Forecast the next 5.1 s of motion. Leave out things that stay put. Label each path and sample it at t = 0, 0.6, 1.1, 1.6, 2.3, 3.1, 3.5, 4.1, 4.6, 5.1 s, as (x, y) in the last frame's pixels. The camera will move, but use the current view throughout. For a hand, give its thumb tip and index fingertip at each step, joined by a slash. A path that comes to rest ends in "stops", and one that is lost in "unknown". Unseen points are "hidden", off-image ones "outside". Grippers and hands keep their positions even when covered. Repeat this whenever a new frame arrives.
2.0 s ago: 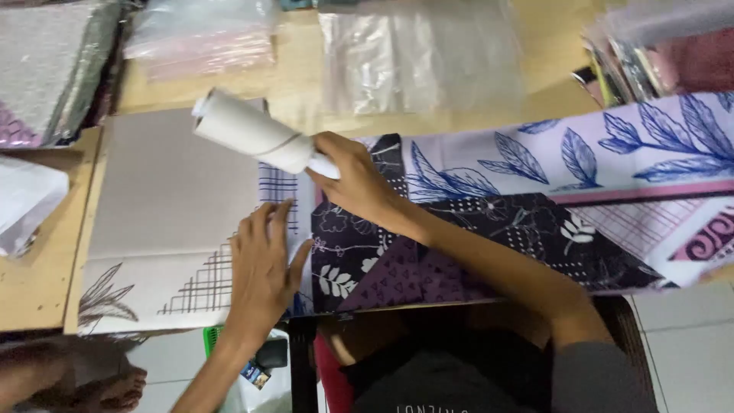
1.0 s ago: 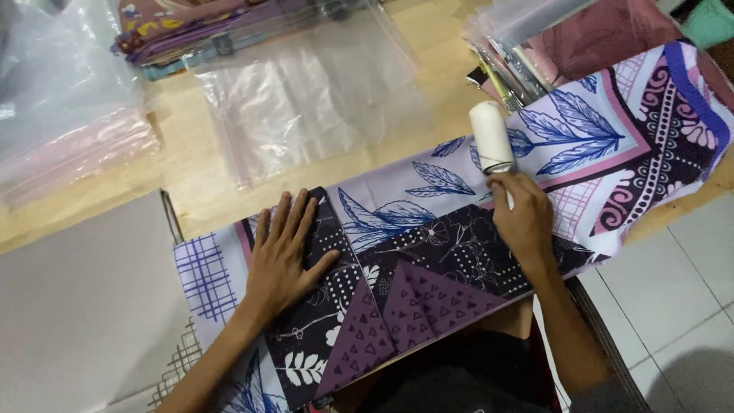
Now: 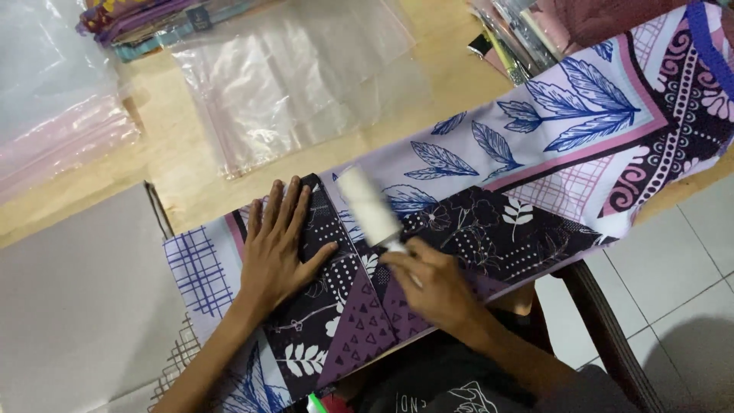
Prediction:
white lint roller: (373, 212) (473, 220) (415, 288) (405, 296) (416, 307) (409, 223) (459, 181) (386, 178) (434, 144) (486, 125)
left hand: (340, 245)/(311, 187) (366, 318)/(385, 283) (384, 345)/(391, 328) (367, 340)/(361, 302) (365, 344)/(361, 299) (331, 261)/(301, 192) (336, 265)/(305, 192) (337, 265)/(307, 192) stops
right hand: (392, 268)/(383, 265) (476, 281)/(463, 282) (431, 347)/(417, 346) (419, 353)/(408, 348) (439, 365)/(428, 355) (423, 285)/(411, 273) (465, 236)/(460, 222) (408, 226)/(397, 216) (443, 212)/(436, 199) (490, 173)/(502, 155)

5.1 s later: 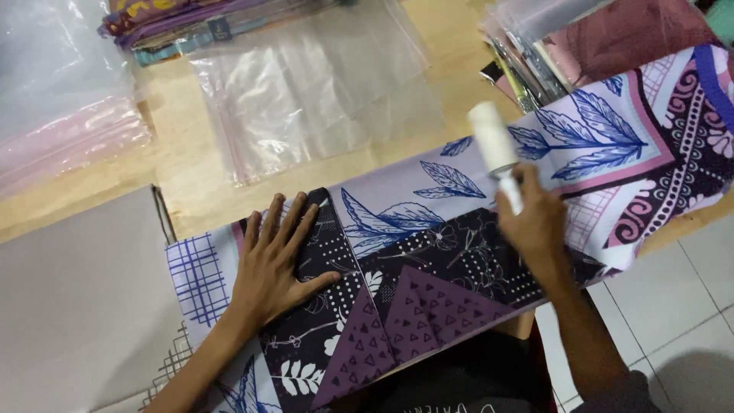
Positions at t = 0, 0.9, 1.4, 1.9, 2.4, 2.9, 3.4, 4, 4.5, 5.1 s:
white lint roller: (495, 147) (563, 168) (425, 172) (426, 240) (568, 201) (541, 233) outside (714, 171) (647, 244) (456, 290)
purple leaf-patterned fabric: (451, 234) (451, 234) (451, 234) (451, 234) (451, 234) (451, 234) (451, 234) (436, 230) (445, 237) (445, 237)
left hand: (346, 279)/(318, 206) (338, 280)/(313, 206) (338, 278)/(315, 205) (336, 281)/(313, 207) (336, 282)/(314, 208) (336, 280)/(314, 206) (448, 206)/(431, 153) (610, 68)/(630, 50) unknown
right hand: (498, 194)/(510, 177) (563, 219)/(583, 215) (438, 215)/(448, 208) (447, 292)/(454, 272) (551, 261)/(574, 258) (541, 282)/(557, 276) (669, 250)/(665, 248) (665, 205)/(663, 204) (595, 268)/(587, 280) (472, 360)/(479, 343)

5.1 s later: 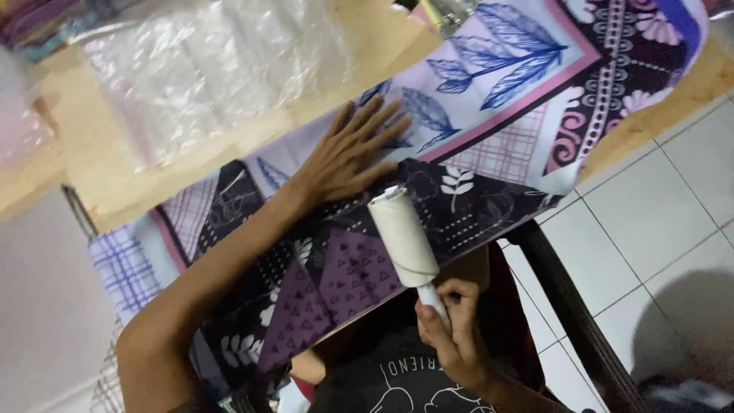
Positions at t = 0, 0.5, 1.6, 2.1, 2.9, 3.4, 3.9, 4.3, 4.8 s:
white lint roller: (407, 247) (378, 258) (458, 236) (521, 195) (547, 188) (310, 179) (432, 84) (351, 162) (461, 70)
left hand: (393, 168)/(405, 117) (335, 325)/(322, 320) (343, 343)/(325, 326) (343, 345)/(328, 325) (337, 346)/(321, 330) (257, 236)/(220, 171) (267, 238)/(230, 174) (268, 237)/(232, 174) (259, 238)/(223, 173)
right hand: (426, 314)/(435, 297) (397, 328)/(384, 333) (475, 336)/(465, 327) (531, 265)/(516, 263) (549, 257)/(532, 252) (352, 228)/(335, 218) (450, 138)/(437, 135) (391, 205)/(372, 200) (464, 130)/(454, 123)

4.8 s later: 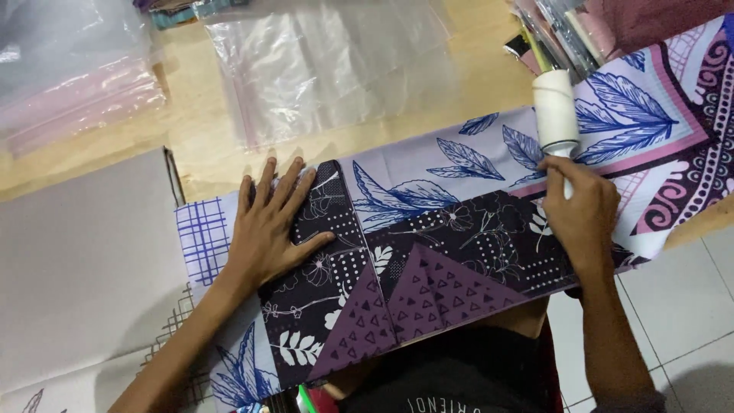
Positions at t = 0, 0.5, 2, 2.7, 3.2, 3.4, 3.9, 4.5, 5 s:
white lint roller: (556, 119) (499, 132) (465, 74) (379, 195) (500, 122) (405, 194) (563, 124) (551, 130) (487, 186)
left hand: (332, 238)/(313, 168) (336, 238)/(317, 169) (338, 238)/(317, 170) (342, 247)/(330, 179) (341, 246)/(330, 179) (342, 247)/(330, 179) (337, 245)/(326, 176) stops
right hand: (545, 176)/(536, 166) (507, 190)/(494, 185) (504, 108)/(502, 98) (421, 236)/(415, 225) (509, 191)/(502, 179) (446, 253)/(432, 246) (555, 182)/(542, 177) (552, 187)/(539, 177) (508, 246)/(492, 233)

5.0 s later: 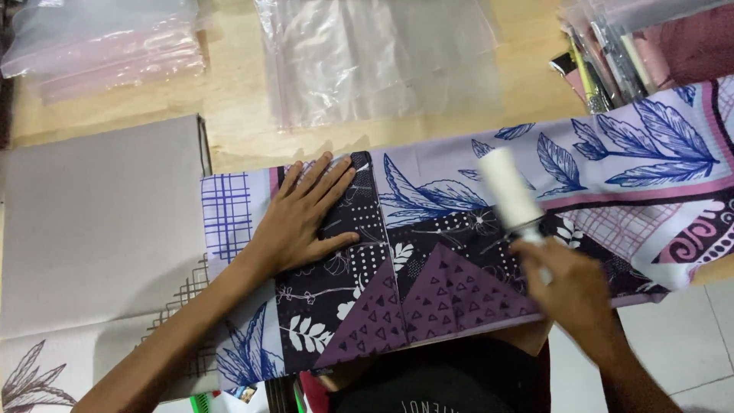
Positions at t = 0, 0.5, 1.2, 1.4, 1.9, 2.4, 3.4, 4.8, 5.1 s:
white lint roller: (514, 197) (448, 290) (502, 289) (588, 279) (555, 218) (465, 210) (350, 184) (262, 131) (238, 251)
left hand: (360, 237)/(356, 167) (360, 249)/(356, 167) (360, 247)/(357, 167) (360, 248)/(358, 167) (431, 359)/(458, 289) (425, 348)/(450, 297) (412, 342)/(451, 304) (313, 325)/(300, 274) (313, 327)/(300, 276)
right hand: (527, 260)/(512, 246) (474, 353)/(461, 345) (518, 359)/(505, 347) (588, 345)/(574, 335) (565, 275)/(565, 262) (513, 251)/(512, 227) (402, 182)/(390, 166) (319, 148)/(308, 130) (300, 231)/(284, 218)

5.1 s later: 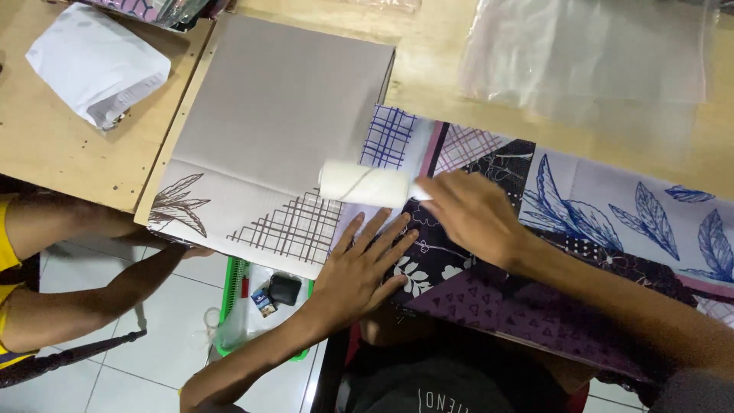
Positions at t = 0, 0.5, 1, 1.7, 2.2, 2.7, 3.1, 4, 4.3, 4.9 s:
white lint roller: (370, 186) (381, 81) (330, 133) (283, 75) outside outside outside (697, 150) (726, 140) (574, 151)
purple leaf-patterned fabric: (608, 258) (608, 258) (596, 258) (614, 278) (669, 319) outside outside outside outside outside
left hand: (410, 279)/(419, 231) (401, 278)/(404, 226) (350, 245)/(333, 248) (300, 241)/(308, 236) (405, 299)/(419, 281) (665, 400)/outside outside (717, 404)/outside outside (639, 406)/(683, 368)
right hand: (430, 194)/(423, 176) (415, 119)/(421, 101) (385, 131)/(371, 124) (360, 81)/(341, 76) (491, 37)/outside outside outside (724, 203)/outside outside (621, 181)/(616, 162)

